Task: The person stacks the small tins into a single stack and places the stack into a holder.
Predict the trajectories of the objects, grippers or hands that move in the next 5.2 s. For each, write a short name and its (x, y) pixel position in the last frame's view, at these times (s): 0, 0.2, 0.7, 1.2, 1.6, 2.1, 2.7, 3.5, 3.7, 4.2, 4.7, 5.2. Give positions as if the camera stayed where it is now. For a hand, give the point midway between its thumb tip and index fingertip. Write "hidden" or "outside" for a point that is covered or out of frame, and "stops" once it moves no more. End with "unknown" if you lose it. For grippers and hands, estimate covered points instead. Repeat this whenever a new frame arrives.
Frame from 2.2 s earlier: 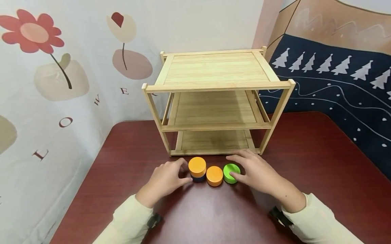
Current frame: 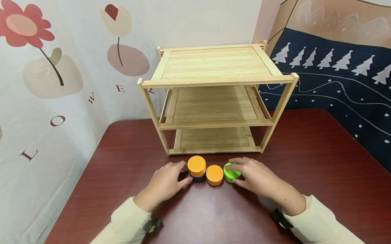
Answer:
green round tin: (232, 173) (232, 173) (231, 172) (232, 172) (232, 172) (235, 169) (234, 168) (234, 165) (233, 165) (228, 164) (222, 161) (218, 159)
right hand: (225, 176) (224, 176) (224, 176) (225, 175) (225, 175) (227, 172) (227, 171) (226, 169) (225, 169) (219, 169) (214, 164) (210, 163)

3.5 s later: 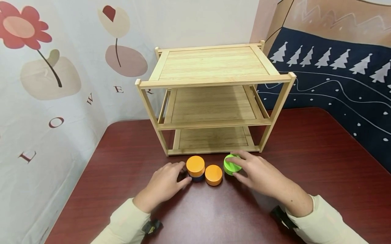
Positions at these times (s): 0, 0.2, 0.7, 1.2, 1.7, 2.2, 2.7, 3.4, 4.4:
green round tin: (233, 165) (232, 165) (226, 164) (221, 161) (216, 159) (211, 159) (207, 158) (201, 157) (195, 158)
right hand: (224, 169) (224, 169) (218, 168) (213, 164) (208, 163) (203, 163) (199, 162) (192, 162) (187, 163)

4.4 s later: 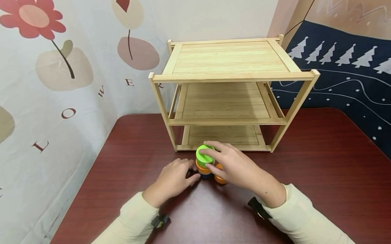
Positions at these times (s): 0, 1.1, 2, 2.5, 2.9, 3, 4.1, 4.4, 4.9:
right hand: (197, 160) (199, 161) (211, 162) (212, 162) stops

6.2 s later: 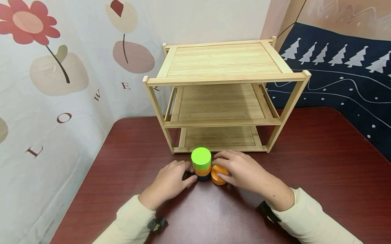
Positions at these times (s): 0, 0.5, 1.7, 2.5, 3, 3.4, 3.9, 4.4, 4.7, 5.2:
right hand: (209, 170) (209, 171) (209, 177) (210, 178) (211, 179) stops

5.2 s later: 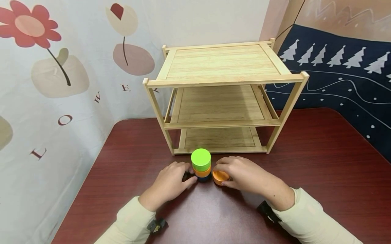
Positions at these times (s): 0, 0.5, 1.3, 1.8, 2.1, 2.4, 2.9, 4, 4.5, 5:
orange round tin: (221, 175) (221, 174) (222, 173) (222, 173) (222, 173) (222, 172) (222, 172) (223, 169) (223, 168) (223, 166)
right hand: (213, 179) (213, 178) (214, 178) (213, 177) (213, 176) (213, 176) (213, 176) (216, 172) stops

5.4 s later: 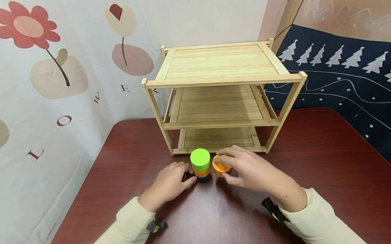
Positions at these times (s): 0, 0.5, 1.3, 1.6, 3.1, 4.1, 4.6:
orange round tin: (222, 165) (222, 164) (222, 160) (222, 160) (215, 158) (211, 152) (208, 151)
right hand: (213, 169) (213, 167) (214, 164) (214, 164) (207, 163) (203, 158) (199, 157)

